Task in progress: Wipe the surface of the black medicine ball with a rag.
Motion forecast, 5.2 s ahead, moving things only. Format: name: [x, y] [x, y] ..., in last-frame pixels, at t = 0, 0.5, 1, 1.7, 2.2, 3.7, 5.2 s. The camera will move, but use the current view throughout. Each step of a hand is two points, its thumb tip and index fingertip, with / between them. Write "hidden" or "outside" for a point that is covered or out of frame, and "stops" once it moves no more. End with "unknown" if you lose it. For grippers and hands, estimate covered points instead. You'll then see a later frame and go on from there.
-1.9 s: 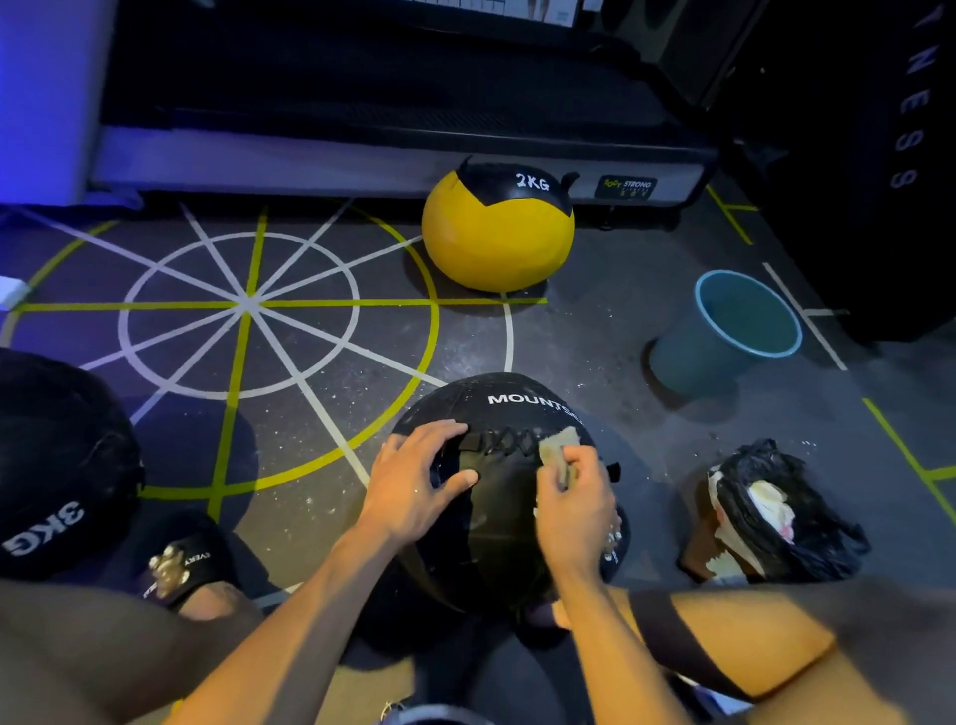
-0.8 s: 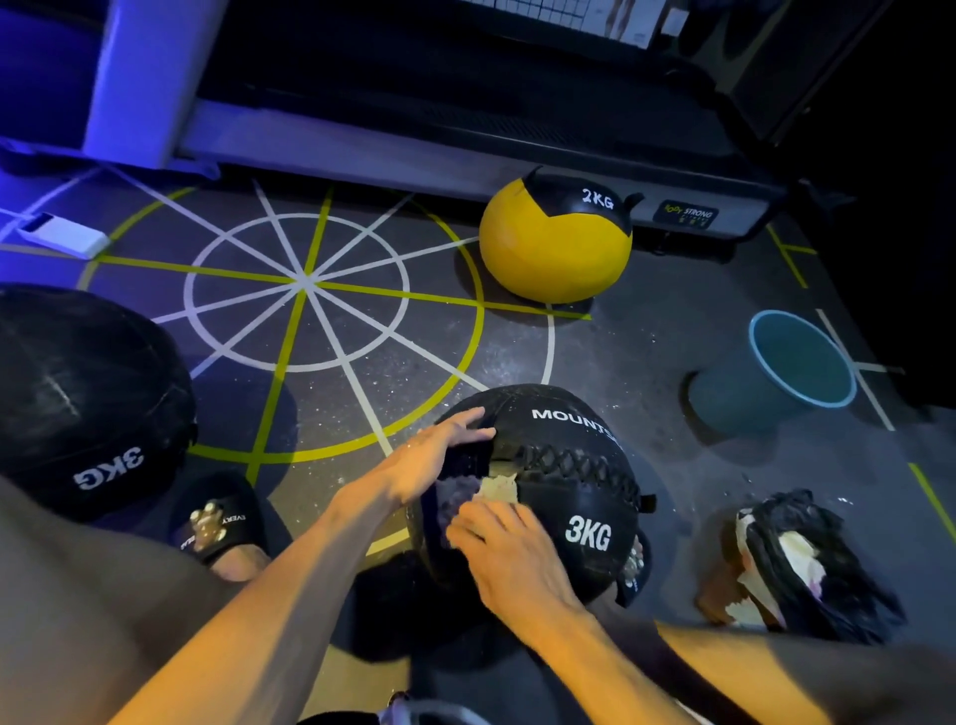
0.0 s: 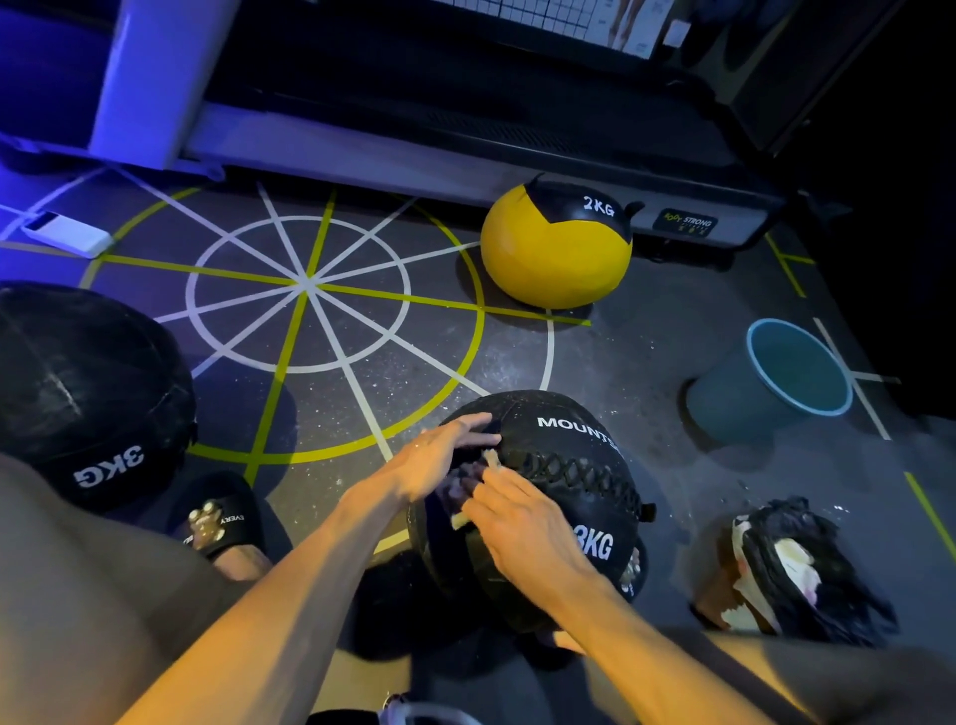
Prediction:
black Mountsea 3KG medicine ball: [524, 508] [529, 515] [524, 511] [519, 513] [514, 516] [504, 505] [513, 506]
small beige rag: [475, 480] [511, 462] [568, 436] [516, 459] [489, 460] [494, 445] [559, 427]
left hand: [469, 418]/[496, 418] [506, 501]/[497, 428] [498, 498]/[479, 419] [484, 510]/[461, 435] [474, 513]/[452, 437] [468, 505]/[455, 439] [506, 515]/[444, 411]
right hand: [483, 522]/[463, 506] [532, 506]/[507, 483] [597, 465]/[566, 444] [502, 497]/[481, 494] [493, 500]/[467, 496] [488, 467]/[475, 456] [566, 450]/[552, 435]

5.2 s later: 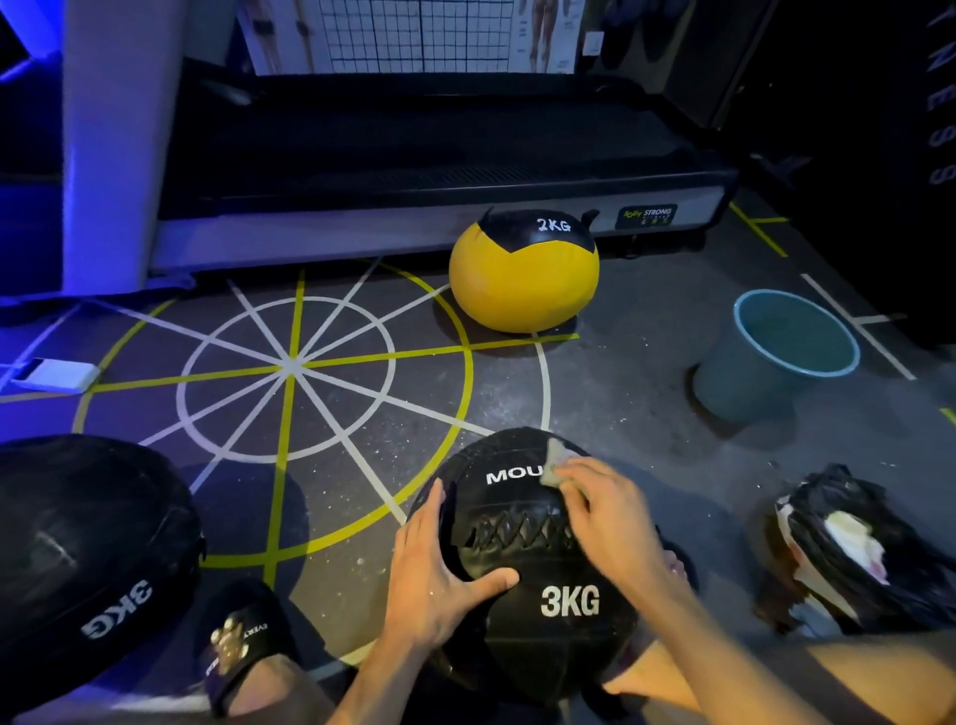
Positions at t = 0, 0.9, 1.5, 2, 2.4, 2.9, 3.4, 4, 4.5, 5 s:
black Mountsea 3KG medicine ball: [526, 562] [533, 561] [536, 565] [531, 564] [531, 576] [520, 574] [515, 575] [511, 573] [506, 569] [494, 565]
small beige rag: [557, 463] [489, 491] [462, 518] [521, 518] [656, 498] [532, 469] [519, 460] [441, 492] [546, 452] [537, 454]
left hand: [519, 575]/[436, 475] [504, 568]/[427, 475] [502, 575]/[430, 480] [482, 571]/[420, 483] [516, 587]/[516, 516] [504, 589]/[505, 527] [498, 588]/[496, 530] [492, 586]/[487, 528] [474, 581]/[473, 522] [435, 581]/[434, 524]
right hand: [570, 486]/[553, 473] [506, 504]/[493, 516] [462, 568]/[465, 584] [537, 514]/[518, 521] [686, 478]/[682, 466] [539, 485]/[520, 458] [530, 477]/[503, 464] [460, 480]/[434, 482] [561, 473]/[546, 446] [554, 475]/[540, 451]

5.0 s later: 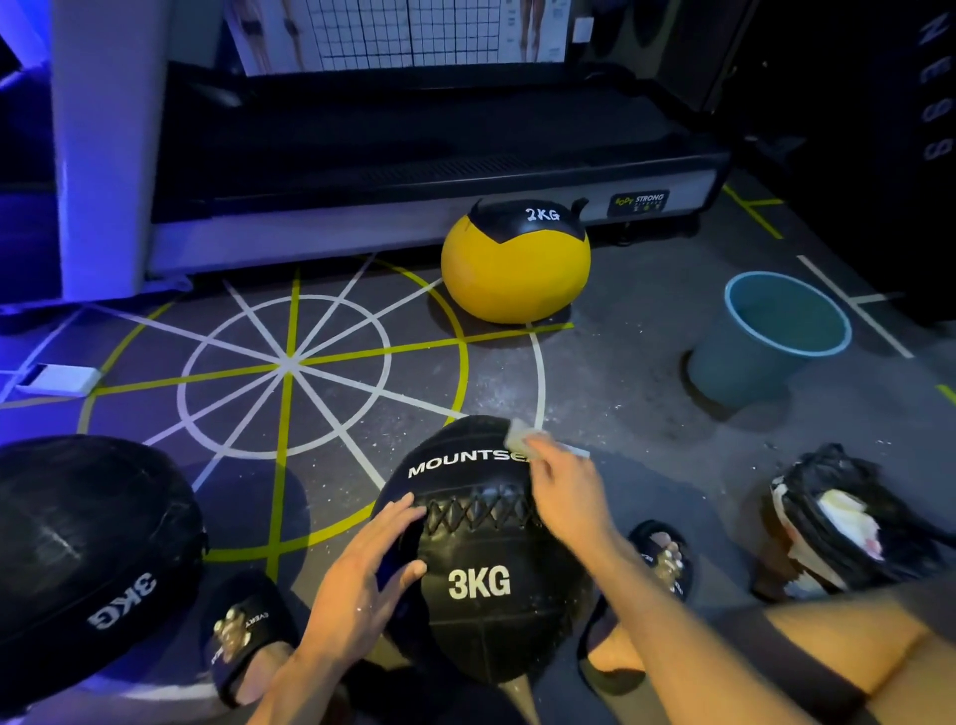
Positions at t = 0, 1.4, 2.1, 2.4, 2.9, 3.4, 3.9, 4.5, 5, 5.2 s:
black Mountsea 3KG medicine ball: [482, 547] [441, 544] [438, 541] [439, 542] [439, 541] [441, 540] stops
small beige rag: [524, 439] [475, 466] [525, 466] [523, 489] [512, 466] [518, 483] [510, 441] [526, 487] [519, 452] [517, 473]
left hand: [426, 564]/[424, 509] [388, 524]/[380, 467] [388, 514]/[380, 459] [390, 514]/[382, 461] [392, 507]/[383, 456] [393, 507]/[384, 457] [395, 506]/[385, 457] [399, 515]/[392, 463] [406, 507]/[399, 458] [409, 509]/[401, 458]
right hand: [541, 459]/[528, 437] [503, 474]/[480, 467] [528, 445]/[528, 458] [515, 465]/[508, 485] [525, 458]/[504, 475] [524, 464]/[504, 480] [513, 432]/[507, 421] [518, 488]/[512, 489] [521, 449]/[511, 447] [521, 472]/[506, 472]

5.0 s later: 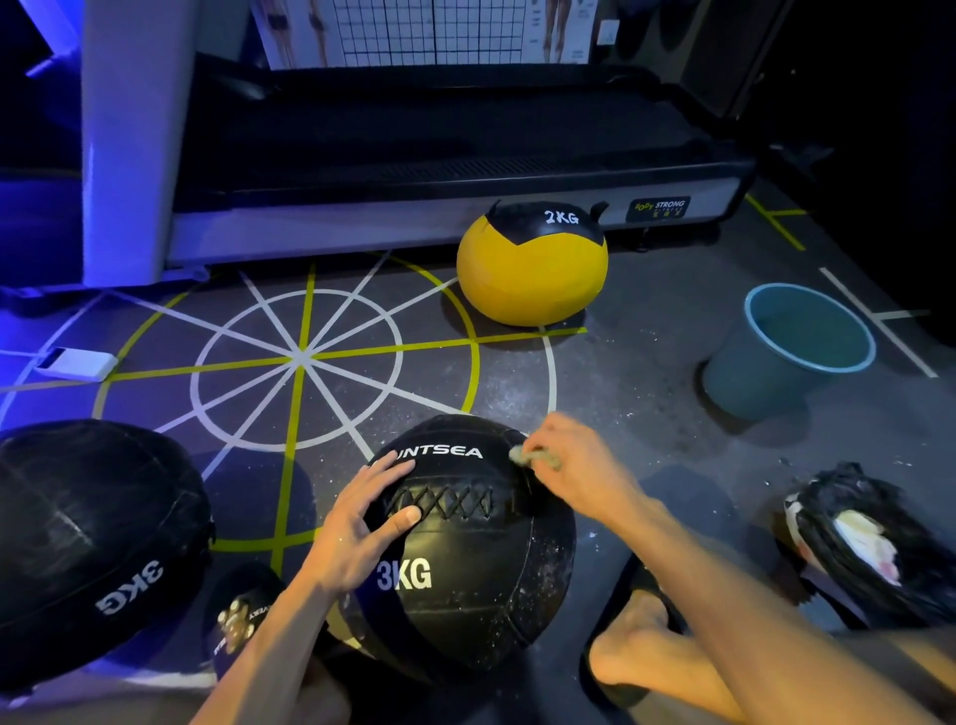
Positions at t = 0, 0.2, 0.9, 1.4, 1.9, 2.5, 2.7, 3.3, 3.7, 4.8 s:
small beige rag: [530, 457] [528, 479] [549, 484] [589, 524] [587, 544] [501, 446] [492, 473] [477, 473] [494, 504] [547, 530]
left hand: [415, 509]/[409, 458] [419, 510]/[412, 458] [430, 514]/[425, 461] [433, 516]/[428, 463] [431, 515]/[425, 459] [435, 516]/[428, 462] [435, 520]/[427, 465] [444, 521]/[436, 464] [436, 521]/[430, 468] [445, 476]/[439, 438]
right hand: [533, 455]/[523, 453] [532, 479]/[516, 478] [541, 469]/[533, 470] [554, 496]/[550, 500] [565, 514]/[553, 525] [522, 457]/[518, 461] [504, 502]/[487, 492] [491, 496]/[473, 489] [531, 504]/[523, 504] [567, 560]/[550, 553]

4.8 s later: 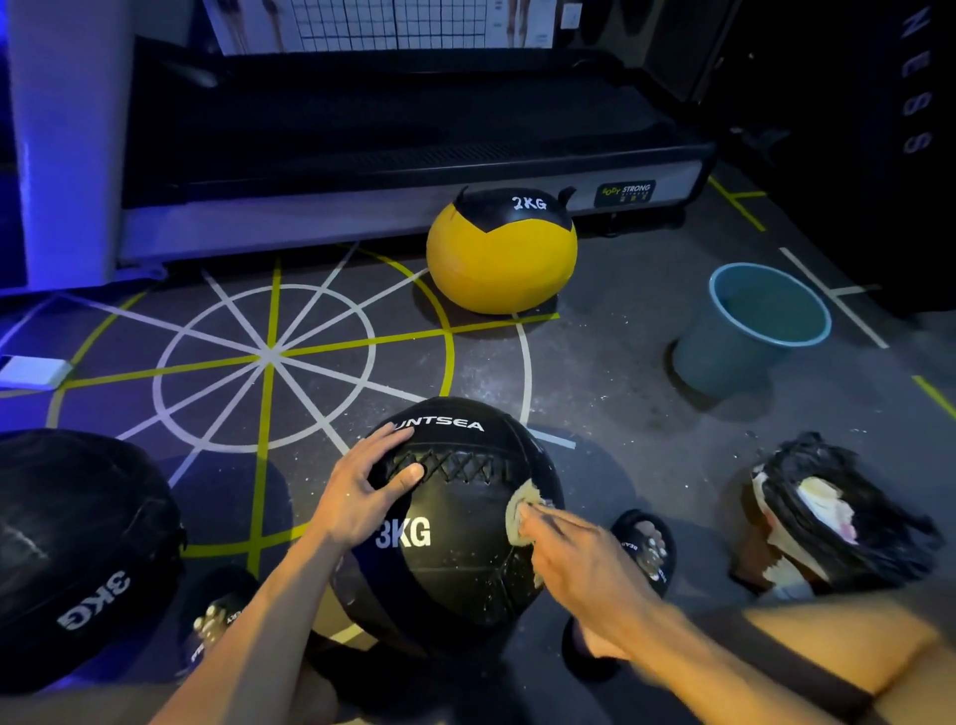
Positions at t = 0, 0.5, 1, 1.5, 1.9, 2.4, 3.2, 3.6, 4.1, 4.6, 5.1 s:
small beige rag: [523, 513] [525, 512] [549, 534] [551, 484] [562, 493] [566, 509] [573, 528] [566, 507] [563, 472] [563, 482] [516, 450]
left hand: [419, 465]/[412, 428] [417, 460]/[408, 422] [423, 454]/[412, 420] [425, 459]/[418, 421] [437, 468]/[428, 426] [439, 470]/[435, 431] [438, 458]/[436, 425] [439, 462]/[436, 430] [439, 464]/[436, 430] [455, 471]/[450, 435] [454, 469]/[449, 435]
right hand: [543, 540]/[526, 534] [529, 554]/[516, 537] [564, 485]/[548, 491] [535, 449]/[529, 458] [540, 458]/[553, 465] [548, 480]/[555, 483] [551, 482]/[560, 482] [550, 461]/[559, 466] [561, 440]/[566, 441] [568, 478]/[568, 476] [511, 484]/[508, 476]

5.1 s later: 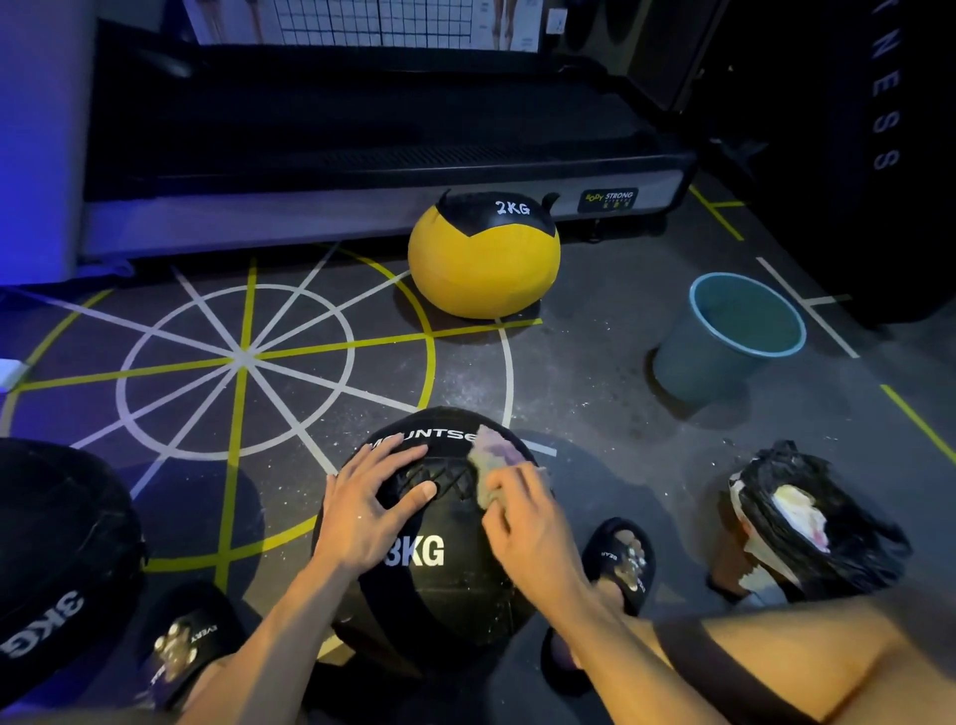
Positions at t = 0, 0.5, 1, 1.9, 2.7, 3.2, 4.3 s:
black Mountsea 3KG medicine ball: [432, 538] [433, 546] [439, 552] [453, 542] [462, 529] stops
small beige rag: [494, 463] [527, 492] [517, 509] [493, 476] [457, 450] hidden [472, 477]
left hand: [430, 484]/[426, 447] [433, 488]/[425, 451] [428, 514]/[428, 454] [455, 512]/[418, 446] [442, 531]/[406, 450] [456, 532]/[408, 451] [446, 528]/[402, 445]
right hand: [489, 499]/[486, 491] [512, 519]/[510, 506] [472, 523]/[471, 530] [488, 471]/[486, 470] [447, 441]/[440, 452] [445, 458]/[434, 465] [494, 490]/[471, 482]

